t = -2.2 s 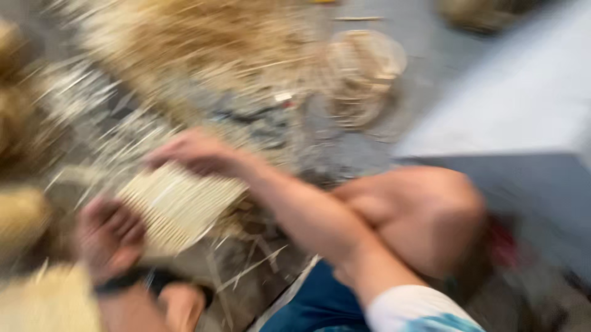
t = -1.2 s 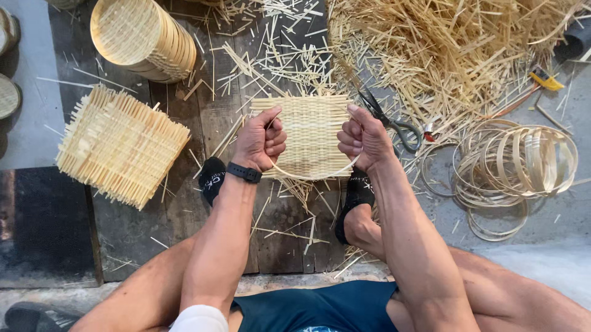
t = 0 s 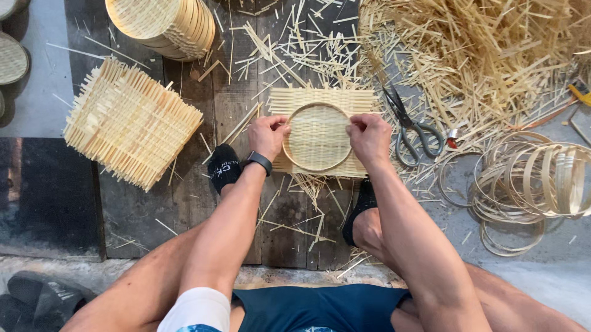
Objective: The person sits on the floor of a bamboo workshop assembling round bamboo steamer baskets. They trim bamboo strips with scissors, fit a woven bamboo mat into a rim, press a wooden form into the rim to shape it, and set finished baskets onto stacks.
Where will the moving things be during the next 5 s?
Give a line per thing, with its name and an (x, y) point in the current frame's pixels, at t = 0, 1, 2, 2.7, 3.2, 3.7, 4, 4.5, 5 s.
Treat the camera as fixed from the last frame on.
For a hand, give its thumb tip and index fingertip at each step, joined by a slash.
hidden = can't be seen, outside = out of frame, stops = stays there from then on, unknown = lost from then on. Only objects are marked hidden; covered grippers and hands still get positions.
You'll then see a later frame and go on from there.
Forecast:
woven bamboo mat: (321, 132) (321, 132) (337, 127) (330, 138) (363, 180) (348, 168) (363, 159) (346, 134) (337, 130)
bamboo rim hoop: (319, 136) (322, 138) (331, 142) (326, 151) hidden hidden hidden hidden hidden
round wooden form with block handle: hidden hidden hidden hidden (341, 136) (317, 158) (325, 156) (329, 144) (328, 142)
large scissors: (406, 124) (406, 124) (406, 124) (406, 124) (406, 124) (401, 140) (401, 150) (394, 148) (387, 155)
left hand: (287, 128)/(284, 120) (294, 131)/(290, 129) (326, 113)/(326, 108) (322, 113)/(318, 123) (330, 137)/(328, 123) (312, 181)/(307, 158) (338, 171)/(330, 138) (330, 161)/(330, 126) (325, 160)/(325, 124)
right hand: (350, 125)/(353, 117) (352, 128)/(356, 125) (309, 177)/(310, 141) (331, 119)/(333, 130) (454, 146)/(459, 145) (401, 163)/(420, 146) (401, 173)/(409, 159) (376, 164)/(378, 169) (373, 171)/(392, 178)

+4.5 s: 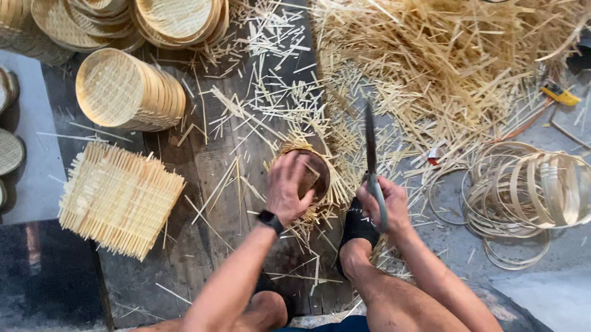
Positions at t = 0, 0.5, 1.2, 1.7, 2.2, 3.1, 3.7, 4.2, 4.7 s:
woven bamboo mat: (303, 177) (302, 174) (316, 186) (306, 185) (304, 182) stops
round wooden form with block handle: (307, 176) (306, 174) (320, 184) (310, 187) (307, 185) stops
large scissors: (372, 171) (370, 178) (367, 170) (359, 174) (353, 169) stops
left hand: (312, 193)/(302, 159) (307, 192)/(298, 158) (310, 201)/(322, 166) (303, 206)/(312, 170) (308, 202)/(313, 169) (313, 192)/(305, 156) (299, 201)/(317, 169) (314, 196)/(295, 160) (320, 196)/(295, 160)
right hand: (358, 191)/(362, 194) (359, 196)/(381, 199) (374, 181)/(380, 172) (368, 178)/(379, 171) (357, 177)/(376, 168) (360, 178)/(375, 160) (363, 179)/(377, 164) (367, 169)/(379, 163) (364, 174)/(377, 160)

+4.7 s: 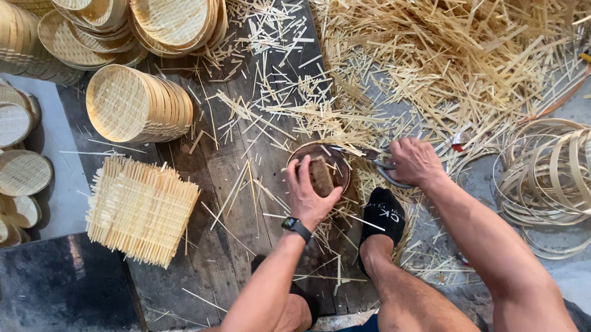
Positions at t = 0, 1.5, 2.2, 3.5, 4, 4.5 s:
woven bamboo mat: (319, 172) (330, 179) (328, 178) (317, 169) (300, 174) (210, 96)
bamboo rim hoop: hidden hidden hidden (321, 174) (300, 175) (210, 96)
round wooden form with block handle: (320, 174) (328, 183) (327, 180) (344, 182) (377, 195) (370, 203)
large scissors: (373, 155) (409, 135) stops
left hand: (336, 190)/(307, 154) (324, 149)/(319, 148) (303, 179)/(299, 175) (299, 171)/(305, 162) (330, 184)/(312, 166) (225, 142)/(231, 130)
right hand: (382, 162)/(395, 146) (353, 170)/(356, 169) (356, 181)/(354, 183) (356, 184)/(356, 168) (404, 192)/(374, 179) (394, 195)/(369, 183)

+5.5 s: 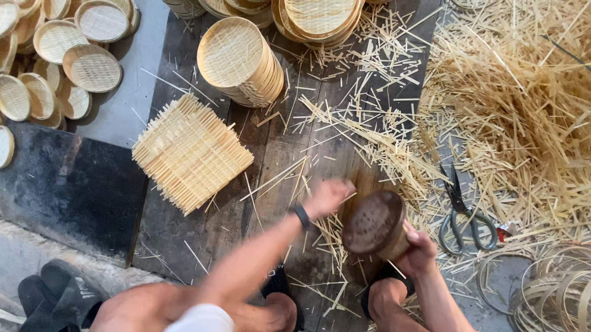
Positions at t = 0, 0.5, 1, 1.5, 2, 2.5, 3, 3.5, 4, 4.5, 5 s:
round wooden form with block handle: (379, 226) (363, 197) (363, 192) hidden hidden hidden hidden hidden hidden hidden hidden
woven bamboo mat: (192, 152) (192, 152) (190, 147) (352, 201) (359, 204) (354, 212) (370, 210) stops
bamboo rim hoop: hidden hidden hidden hidden hidden outside outside (502, 234) outside (390, 197) (375, 245)
left hand: (350, 189)/(353, 188) (300, 173)/(296, 150) (205, 170)/(205, 165) (339, 226)/(353, 220) (328, 195)/(324, 185) (311, 201)/(301, 180) (287, 172)/(267, 153) (449, 223)/(466, 220) (404, 189)/(385, 246) (316, 150)/(338, 157) (351, 170)/(335, 188)
right hand: (411, 235)/(385, 209) (393, 210)/(385, 208) (401, 218)/(393, 217) (420, 213)/(399, 206) (389, 213)/(392, 205) (547, 283)/(561, 281) outside (473, 271)/(488, 259) (409, 268)/(403, 258) (480, 167)/(444, 173) (426, 191)/(433, 215)

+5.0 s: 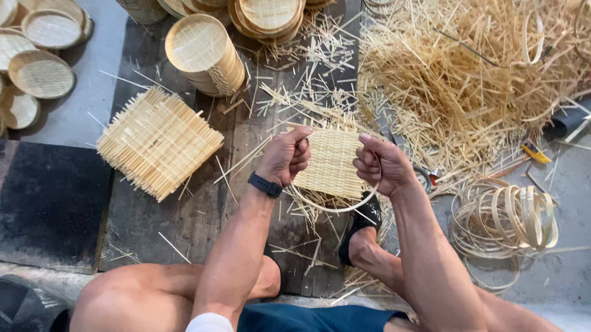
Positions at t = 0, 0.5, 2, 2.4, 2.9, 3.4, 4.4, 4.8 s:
large scissors: (406, 164) (406, 164) (406, 164) (406, 164) (406, 164) (406, 164) (395, 171) (387, 185)
woven bamboo mat: (328, 161) (328, 161) (328, 161) (328, 161) (338, 151) (327, 161) (333, 174) (339, 168)
bamboo rim hoop: (334, 173) (328, 160) (323, 168) (324, 168) (330, 165) (326, 169) hidden hidden
left hand: (308, 128)/(297, 145) (296, 122)/(293, 139) (297, 160)/(292, 158) (299, 160)/(294, 159) (328, 146)/(328, 144) (326, 145)/(325, 147) (310, 205)/(317, 194) (337, 191)/(322, 155)
right hand: (366, 136)/(374, 154) (366, 146)/(361, 156) (349, 171)/(354, 167) (349, 172)/(354, 168) (311, 192)/(312, 164) (332, 150)/(331, 147) (403, 195)/(408, 190) (387, 206)/(392, 199)

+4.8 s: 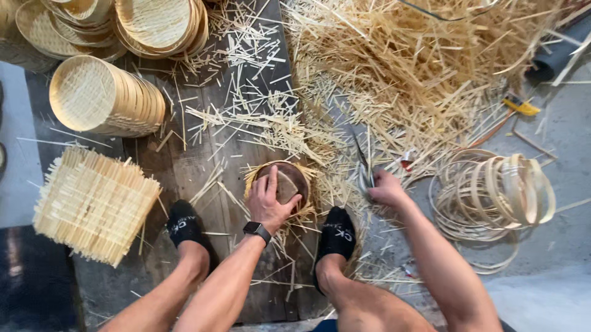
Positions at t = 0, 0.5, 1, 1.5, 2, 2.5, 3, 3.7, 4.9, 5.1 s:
large scissors: (365, 166) (350, 186) (328, 188) (339, 175) (343, 170) (340, 171) (330, 168) stops
woven bamboo mat: (280, 188) (283, 180) (283, 179) (290, 181) (288, 185) (278, 184) (281, 186) stops
left hand: (301, 196)/(275, 163) (300, 201)/(273, 164) (304, 193)/(278, 162) (307, 197)/(275, 163) (293, 207)/(286, 163) (299, 197)/(266, 168) (290, 202)/(281, 167) (300, 202)/(276, 168) (295, 204)/(274, 168) (292, 207)/(280, 169)
right hand: (368, 190)/(373, 180) (343, 201)/(364, 186) (319, 201)/(332, 215) (344, 187)/(363, 177) (355, 174)/(363, 164) (347, 181)/(361, 165) (339, 179)/(354, 162) (352, 177)/(358, 166) (344, 174)/(355, 169) (339, 180)/(353, 162)

